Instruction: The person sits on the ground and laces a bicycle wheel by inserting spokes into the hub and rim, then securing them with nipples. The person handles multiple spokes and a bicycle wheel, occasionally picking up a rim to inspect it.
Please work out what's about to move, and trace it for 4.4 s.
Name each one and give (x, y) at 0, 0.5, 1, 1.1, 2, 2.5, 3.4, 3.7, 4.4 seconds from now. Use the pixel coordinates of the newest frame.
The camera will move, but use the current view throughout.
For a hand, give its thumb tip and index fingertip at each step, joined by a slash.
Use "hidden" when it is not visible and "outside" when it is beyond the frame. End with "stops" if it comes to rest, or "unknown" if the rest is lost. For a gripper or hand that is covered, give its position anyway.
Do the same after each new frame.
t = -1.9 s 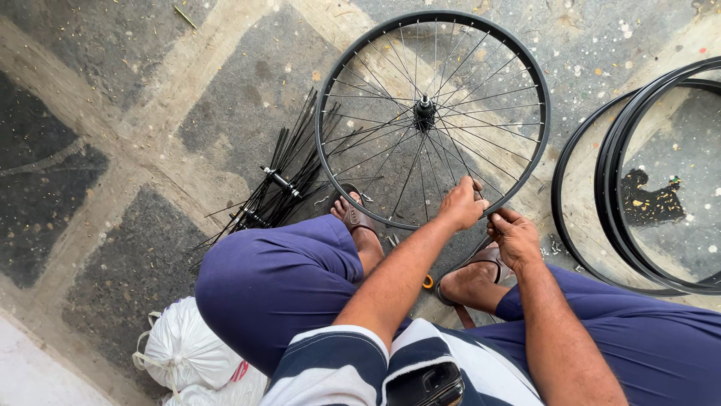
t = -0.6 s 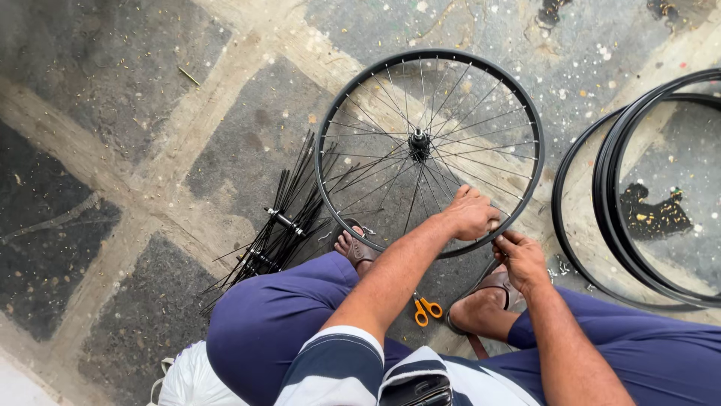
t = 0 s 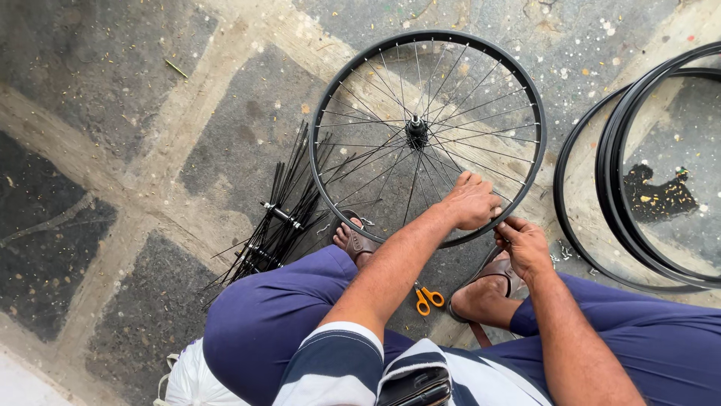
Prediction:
left hand: (499, 212)/(495, 210) (466, 171)/(464, 168) (438, 139)/(429, 141) (438, 133)/(432, 134) (408, 198)/(394, 193) (471, 215)/(460, 214) (482, 207)/(471, 200) (481, 208)/(470, 201) (484, 213)/(466, 201)
right hand: (499, 224)/(495, 219) (508, 215)/(504, 211) (510, 210)/(506, 207) (511, 203)/(507, 200) (513, 207)/(510, 203) (515, 206)/(512, 202) (492, 221)/(494, 215) (485, 224)/(488, 219) (486, 228)/(492, 222)

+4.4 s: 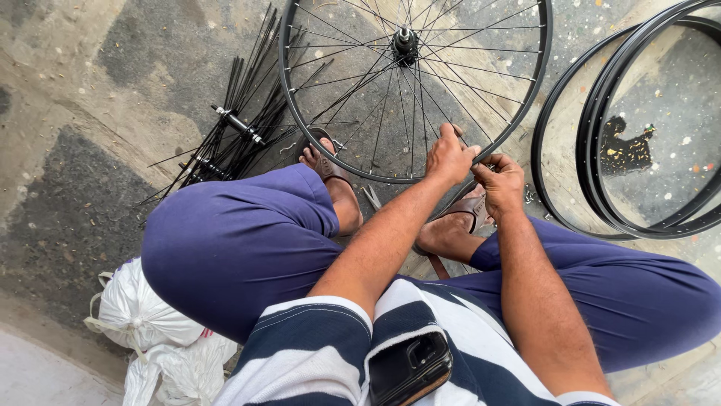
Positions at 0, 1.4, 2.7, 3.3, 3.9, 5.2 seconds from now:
left hand: (476, 149)/(457, 134) (478, 149)/(456, 123) (482, 149)/(461, 117) (486, 146)/(457, 126) (441, 133)/(436, 133) (469, 143)/(462, 134)
right hand: (473, 165)/(480, 160) (492, 161)/(493, 156) (492, 161)/(491, 156) (490, 162)/(488, 157) (492, 158)/(492, 152) (472, 164)/(473, 160)

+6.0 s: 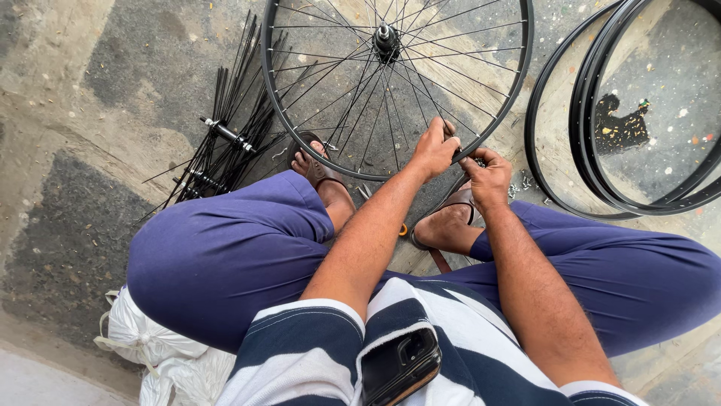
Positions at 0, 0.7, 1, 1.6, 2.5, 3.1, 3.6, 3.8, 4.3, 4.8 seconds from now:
black spoked bicycle wheel: (394, 50) (396, 47) (395, 53) (400, 57) (404, 52) (404, 49) (406, 49) (406, 47) (405, 43) (407, 41)
handful of silver spoke nipples: hidden hidden hidden (475, 173) (478, 172) (480, 171) (481, 169) (482, 169) (482, 166) (484, 156)
left hand: (455, 140)/(450, 132) (464, 147)/(452, 127) (463, 149)/(447, 129) (468, 137)/(460, 129) (480, 144)/(481, 142) (481, 142)/(482, 140) (482, 139)/(483, 137) (482, 137)/(481, 137) (482, 134)/(481, 134) (412, 92)/(401, 63)
right hand: (460, 160)/(463, 155) (463, 163)/(465, 153) (465, 167)/(465, 156) (486, 147)/(471, 160) (484, 148)/(472, 159) (485, 147)/(474, 156) (486, 146)/(475, 154) (485, 144)/(475, 155) (486, 143)/(476, 153) (493, 131)/(483, 145)

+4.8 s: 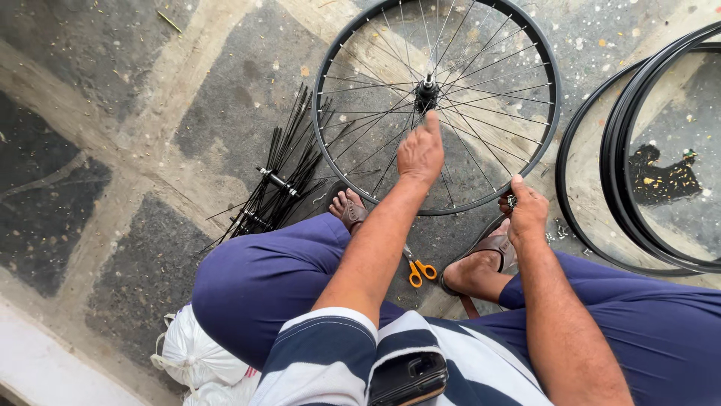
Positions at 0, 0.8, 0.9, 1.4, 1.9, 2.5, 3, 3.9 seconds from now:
black spoked bicycle wheel: (434, 100) (432, 101) (431, 98) (435, 109) (429, 107) (414, 108) stops
handful of silver spoke nipples: (510, 201) (511, 199) (511, 196) (505, 203) (501, 219) (496, 240) hidden hidden
left hand: (438, 142)/(428, 119) (452, 122)/(448, 120) (449, 134)/(449, 130) (442, 189)/(420, 160) (471, 190)/(456, 176) (478, 187)/(461, 175) (475, 181)/(464, 174) (476, 179)/(464, 173)
right hand: (518, 177)/(509, 191) (516, 175)/(506, 187) (517, 173)/(507, 186) (510, 179)/(503, 191) (500, 207)/(498, 201) (486, 224)/(487, 217) (485, 202)/(490, 196) (487, 196)/(492, 192)

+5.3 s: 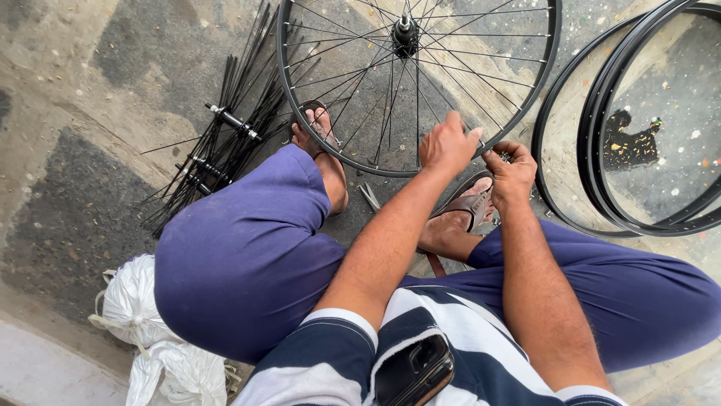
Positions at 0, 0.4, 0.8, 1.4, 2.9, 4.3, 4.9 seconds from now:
left hand: (477, 131)/(461, 127) (490, 140)/(497, 127) (491, 137)/(501, 120) (485, 137)/(501, 123) (488, 136)/(497, 125) (451, 145)/(444, 139) (485, 122)/(476, 115)

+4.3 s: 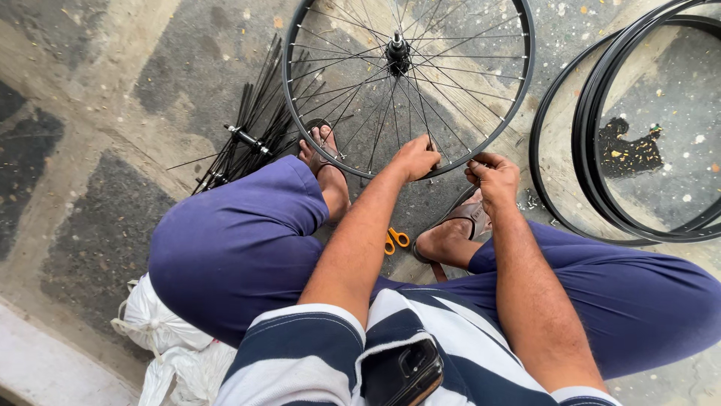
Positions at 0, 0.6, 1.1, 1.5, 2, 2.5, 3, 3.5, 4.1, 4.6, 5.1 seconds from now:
left hand: (438, 156)/(431, 152) (468, 134)/(461, 129) (469, 134)/(461, 130) (470, 140)/(465, 128) (473, 144)/(478, 129) (476, 152)/(477, 133) (474, 153)/(479, 138) (475, 155)/(483, 131) (471, 149)/(485, 129) (471, 144)/(485, 131) (477, 147)/(484, 131)
right hand: (473, 162)/(474, 156) (479, 158)/(484, 154) (474, 157)/(483, 151) (475, 153)/(483, 147) (478, 152)/(481, 145) (477, 154)/(483, 149) (478, 156)/(482, 149) (481, 157)/(485, 149) stops

